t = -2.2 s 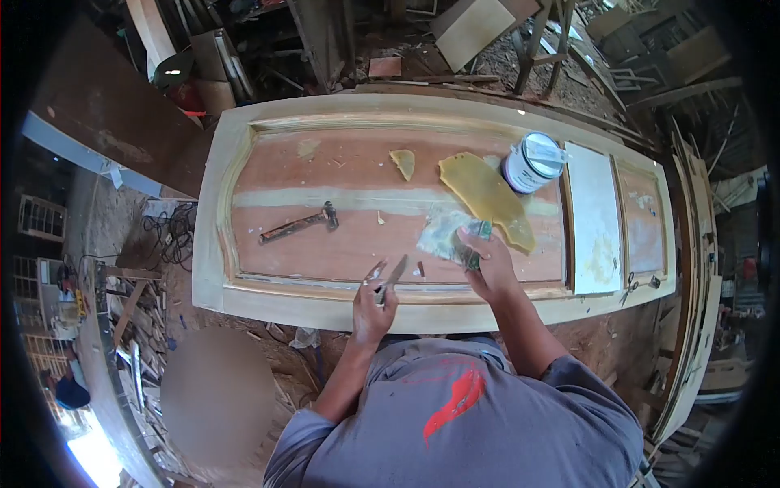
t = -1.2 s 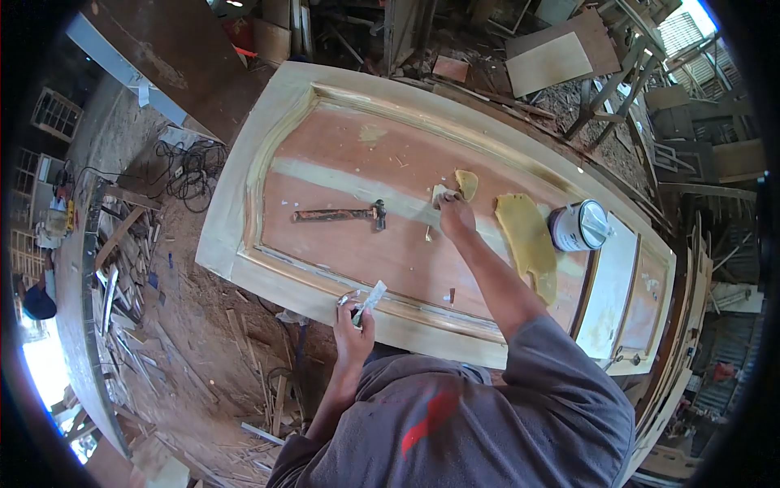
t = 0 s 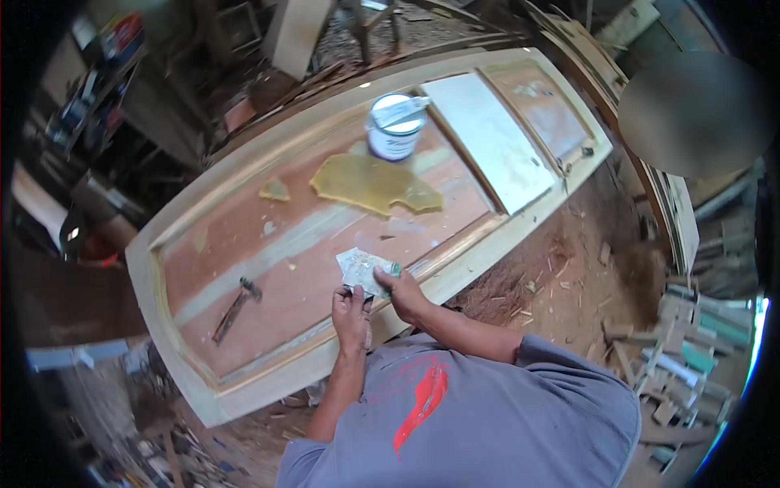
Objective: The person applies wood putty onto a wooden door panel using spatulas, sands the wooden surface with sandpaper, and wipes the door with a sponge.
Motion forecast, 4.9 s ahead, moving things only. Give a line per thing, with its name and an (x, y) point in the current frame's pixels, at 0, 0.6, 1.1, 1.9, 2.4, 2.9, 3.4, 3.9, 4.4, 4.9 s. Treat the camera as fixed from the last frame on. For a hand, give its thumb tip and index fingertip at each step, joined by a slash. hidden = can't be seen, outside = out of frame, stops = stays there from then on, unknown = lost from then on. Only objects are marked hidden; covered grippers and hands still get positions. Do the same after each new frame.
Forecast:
putty-stained flat scrapers: (367, 270) (429, 267) (436, 245) (436, 261) stops
white mixing board: (490, 140) (490, 140) (490, 140) (490, 140) (490, 140) (516, 145) (579, 111) (621, 118) (619, 108) (613, 108)
left hand: (356, 287)/(353, 286) (440, 272)/(431, 264) (467, 234)/(454, 226) (507, 193)/(502, 195) (509, 194)/(507, 198) (543, 180)/(538, 182) (609, 154)/(605, 147) (619, 139)/(615, 144) (615, 143)/(611, 140) (613, 147)/(608, 145)
right hand: (376, 269)/(368, 268) (551, 210)/(564, 202) (550, 214)/(553, 202) (559, 239)/(560, 215) (562, 236)/(565, 216) (579, 195)/(567, 194) (617, 159)/(607, 156) (645, 151)/(638, 148) (643, 132)/(638, 129) (643, 133)/(643, 138)

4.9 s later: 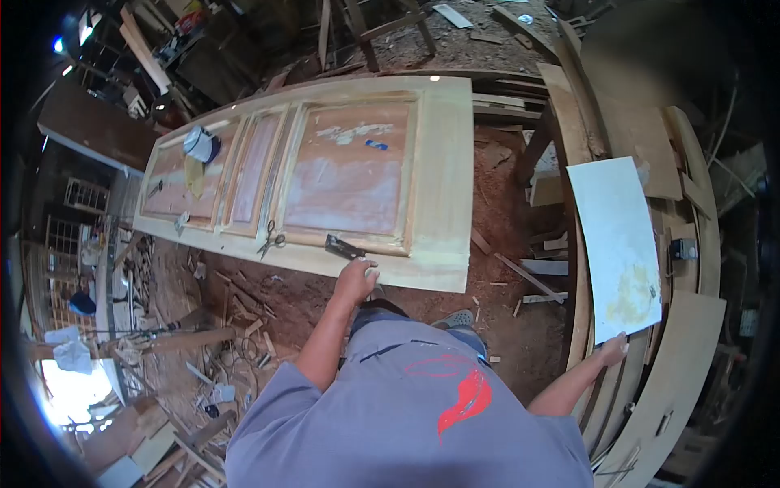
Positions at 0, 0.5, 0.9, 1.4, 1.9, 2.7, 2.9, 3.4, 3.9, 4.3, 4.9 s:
putty-stained flat scrapers: (182, 222) (182, 222) (182, 222) (182, 222) (182, 222) (182, 222) (180, 221) (159, 222) (153, 214) (157, 204) (151, 190)
black-handled scissors: (271, 239) (271, 239) (271, 233) (241, 251) (201, 286) (162, 263) (153, 257) (150, 218) (142, 218) (146, 209) (141, 194)
black rectangular tool: (344, 248) (344, 248) (337, 245) (245, 253) (208, 295) (166, 275) (156, 268) (152, 230) (145, 222) (151, 212) (145, 200)
left hand: (377, 274)/(373, 265) (291, 253)/(281, 243) (264, 243)/(259, 237) (235, 258)/(241, 248) (194, 274)/(196, 278) (159, 256)/(160, 258) (151, 251)/(152, 253) (145, 213)/(151, 213) (141, 211)/(144, 210) (144, 202)/(148, 201) (139, 188)/(146, 186)
right hand: (626, 332)/(625, 341) (416, 256)/(419, 242) (327, 250)/(329, 239) (228, 249)/(230, 243) (208, 249)/(206, 243) (170, 233)/(168, 223) (168, 226)/(165, 217) (149, 215)/(142, 211) (148, 185)/(148, 180) (150, 198)/(153, 195) (174, 161)/(175, 159)

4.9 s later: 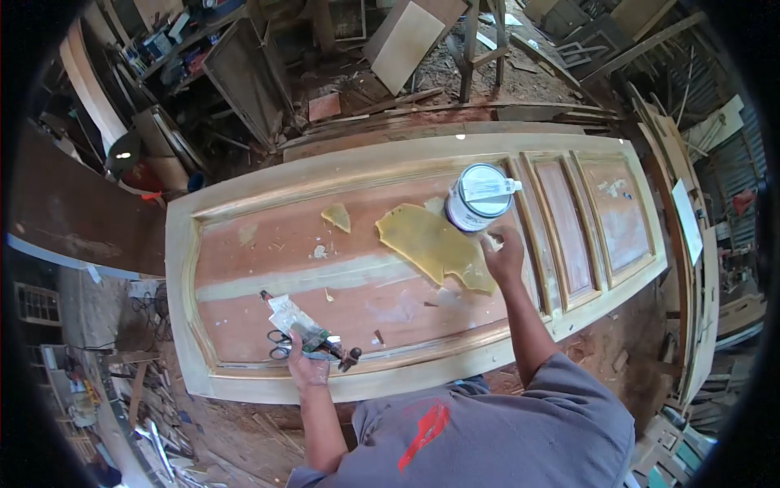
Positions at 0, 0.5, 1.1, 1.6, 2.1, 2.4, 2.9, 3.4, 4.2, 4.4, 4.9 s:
putty-stained flat scrapers: (296, 322) (374, 356) (393, 338) (379, 355) (416, 330) (433, 321) (577, 307) (655, 292) (668, 243) stops
black-handled scissors: (285, 345) (396, 381) (407, 371) (394, 388) (417, 364) (428, 352) (578, 319) (662, 295) (674, 243) stops
black rectangular tool: (319, 354) (411, 383) (423, 375) (409, 388) (433, 372) (441, 366) (570, 343) (649, 312) hidden hidden hidden
hammer: (314, 334) (388, 365) (403, 351) (385, 366) (420, 344) (434, 336) (563, 320) (647, 301) (665, 252) (667, 250) (666, 245)
white putty can with tube on lid: (480, 198) (480, 198) (480, 198) (487, 198) (484, 201) (524, 230) (648, 303) (682, 288) (669, 209) (666, 208) (663, 209)
left hand: (290, 333)/(300, 322) (379, 368)/(383, 353) (397, 355)/(399, 340) (382, 369)/(391, 356) (414, 342)/(421, 332) (428, 332)/(435, 324) (579, 312)/(578, 306) (656, 292)/(652, 291) (666, 245)/(661, 244) stops
right hand: (482, 240)/(492, 233) (504, 151)/(489, 168) (498, 157)/(504, 151) (504, 164)/(502, 158) (506, 190)/(510, 184) (549, 215)/(551, 214) (677, 293)/(679, 296) (700, 282)/(701, 283) (687, 208)/(688, 209) (685, 206)/(686, 207) (686, 231)/(688, 217)

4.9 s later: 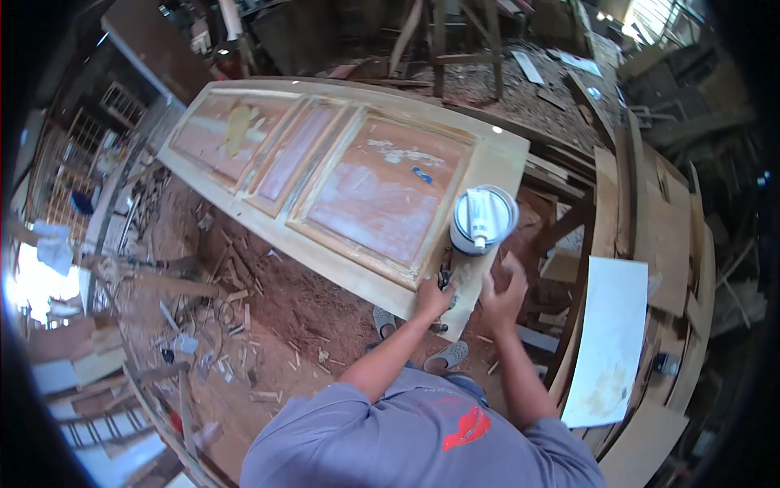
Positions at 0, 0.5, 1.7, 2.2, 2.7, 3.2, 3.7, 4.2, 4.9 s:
putty-stained flat scrapers: (447, 293) (448, 295) hidden hidden hidden hidden (431, 292) stops
large yellow sponge sheet: (238, 127) (238, 127) (238, 127) (233, 126) (203, 127) (206, 152) (351, 171) (347, 152) (353, 176)
left hand: (455, 286)/(440, 283) (442, 291)/(425, 271) (187, 230)/(195, 221) (189, 167)/(196, 164) (180, 130)/(197, 127) (198, 148)/(205, 143) (221, 170)/(223, 168) (238, 194)/(240, 192) (239, 210)/(241, 208)
right hand: (483, 280)/(510, 257) (442, 305)/(460, 285) (218, 151)/(226, 140) (222, 141)/(231, 131) (182, 140)/(189, 137) (188, 147)/(204, 141) (344, 176)/(363, 163) (341, 146)/(353, 136) (351, 157)/(356, 158)

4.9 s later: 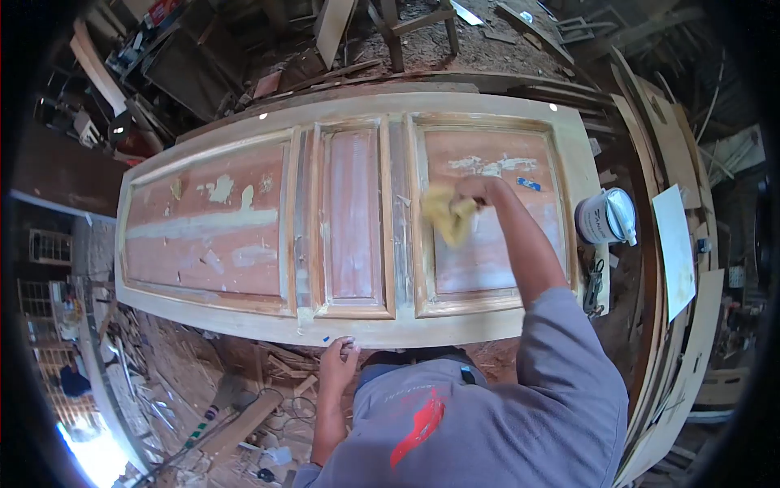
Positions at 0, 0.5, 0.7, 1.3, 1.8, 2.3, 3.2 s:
large yellow sponge sheet: (447, 213) (443, 276) (434, 204) (439, 327) (436, 280) (419, 304) (575, 266)
left hand: (357, 348)/(351, 340) (341, 378)/(336, 370) (340, 381)/(336, 373) (351, 380)/(347, 370) (363, 380)/(360, 370) (366, 383)/(363, 373) (442, 290)/(430, 275)
right hand: (456, 196)/(452, 192) (450, 257)/(454, 254) (440, 229)/(441, 222) (449, 308)/(449, 299) (449, 270)/(452, 253) (446, 302)/(443, 280) (581, 267)/(579, 257)

